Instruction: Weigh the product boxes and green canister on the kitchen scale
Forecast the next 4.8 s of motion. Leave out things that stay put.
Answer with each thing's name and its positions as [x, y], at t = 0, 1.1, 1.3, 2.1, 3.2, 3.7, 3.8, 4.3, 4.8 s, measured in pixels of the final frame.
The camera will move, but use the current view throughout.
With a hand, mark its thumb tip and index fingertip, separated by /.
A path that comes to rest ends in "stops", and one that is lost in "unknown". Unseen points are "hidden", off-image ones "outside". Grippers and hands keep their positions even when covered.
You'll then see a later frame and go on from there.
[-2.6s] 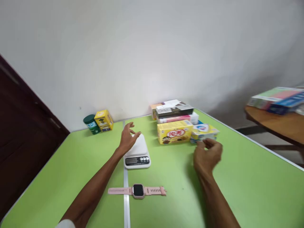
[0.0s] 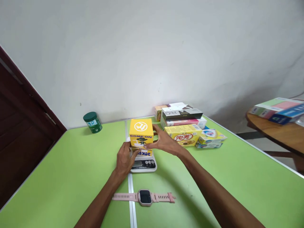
yellow COME ON box: [142, 136] [140, 137] [151, 139] [215, 153] hidden hidden hidden hidden [232, 150]
green canister: [93, 122] [93, 122] [93, 122] [93, 122] [93, 122] [95, 122] [95, 122] [95, 134] [123, 134]
left hand: [138, 148]/[134, 147] [130, 146]/[120, 135] unknown

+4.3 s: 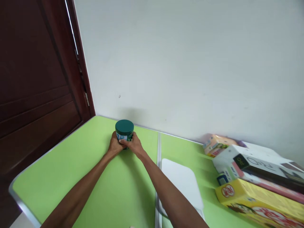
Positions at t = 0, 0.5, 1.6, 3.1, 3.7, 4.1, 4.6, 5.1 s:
green canister: [124, 133] [173, 159] [193, 178] [193, 178] [194, 180] [197, 181] [222, 196] outside
left hand: [127, 143]/[121, 134] [176, 179]/[160, 154] [153, 169]/[148, 162] [167, 187]/[149, 156] [201, 196]/[170, 150] [202, 197]/[176, 157] [222, 214]/[192, 167] outside/[288, 227]
right hand: [120, 139]/[127, 134] [166, 173]/[176, 160] [230, 219]/[221, 213] [231, 227]/[222, 217] outside/[222, 219] outside/[219, 216] outside/[229, 207] outside

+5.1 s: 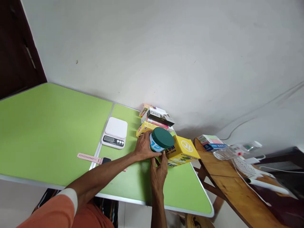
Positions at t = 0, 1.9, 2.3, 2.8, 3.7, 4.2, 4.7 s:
yellow COME ON box: [183, 151] [164, 154] [130, 118] [126, 120] [126, 119] [108, 107] [81, 97]
green canister: [161, 141] [151, 134] stops
left hand: [160, 155]/[153, 133] [156, 186]/[143, 147] [122, 132]/[119, 115] [107, 126]/[106, 115] [121, 129]/[121, 109] [103, 115]/[102, 104] [80, 102]/[79, 93]
right hand: [154, 156]/[162, 149] [163, 153]/[163, 144] [141, 118]/[132, 115] [141, 127]/[135, 125] [140, 139]/[134, 138] [112, 118]/[114, 111] [109, 128]/[109, 125]

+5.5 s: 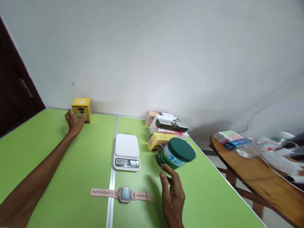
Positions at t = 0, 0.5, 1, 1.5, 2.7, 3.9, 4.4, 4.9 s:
green canister: [175, 155] [182, 156] [166, 148] [133, 136] [131, 139] [101, 112] [98, 111] [98, 111]
left hand: [89, 118]/[76, 108] [184, 174]/[170, 145] [168, 164]/[154, 137] [139, 147]/[128, 129] [119, 148]/[113, 135] [94, 127]/[83, 120] [92, 126]/[80, 119] [113, 127]/[104, 117]
right hand: [163, 173]/[163, 167] [195, 164]/[179, 155] unknown

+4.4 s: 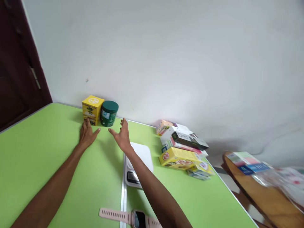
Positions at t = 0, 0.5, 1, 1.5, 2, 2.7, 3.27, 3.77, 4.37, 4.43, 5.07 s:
long yellow snack box: [180, 159] [180, 159] [184, 161] [158, 154] [148, 154] [149, 155] [103, 130] [92, 122] [89, 119] stops
left hand: [99, 128]/[87, 119] [126, 135]/[116, 121] [179, 161]/[176, 154] [155, 156]/[149, 143] [133, 148]/[129, 138] [136, 163]/[131, 146] [92, 136]/[90, 129] [82, 127]/[81, 122] [81, 124]/[73, 120] [80, 125]/[71, 121] [127, 150]/[120, 138]
right hand: [110, 128]/[123, 119] [204, 173]/[204, 167] [198, 172]/[202, 163] [179, 179]/[182, 162] [169, 171]/[168, 160] [166, 170]/[162, 158] [111, 140]/[113, 130] unknown

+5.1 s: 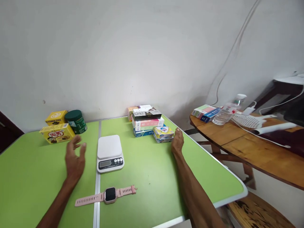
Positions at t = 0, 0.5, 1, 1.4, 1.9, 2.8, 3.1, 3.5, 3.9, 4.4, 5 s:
white and yellow soap pack: [163, 134] [156, 142] [153, 158] [152, 158] [108, 144] [110, 146] [110, 146] [110, 145] [88, 137] [80, 137] [72, 135]
left hand: [85, 145]/[79, 138] [152, 159]/[144, 141] [148, 167]/[143, 156] [148, 167]/[143, 154] [106, 154]/[103, 144] [93, 152]/[92, 150] [98, 155]/[94, 148] [107, 156]/[104, 143] [86, 146]/[84, 136] [67, 146]/[56, 141] [61, 147]/[51, 143]
right hand: [178, 129]/[175, 128] [162, 137]/[159, 135] [157, 168]/[156, 147] [156, 166]/[154, 149] [112, 152]/[111, 137] [128, 147]/[131, 144] [115, 151]/[120, 136] [113, 153]/[114, 141] [93, 143]/[94, 134] [86, 141]/[87, 133] [87, 140]/[90, 128]

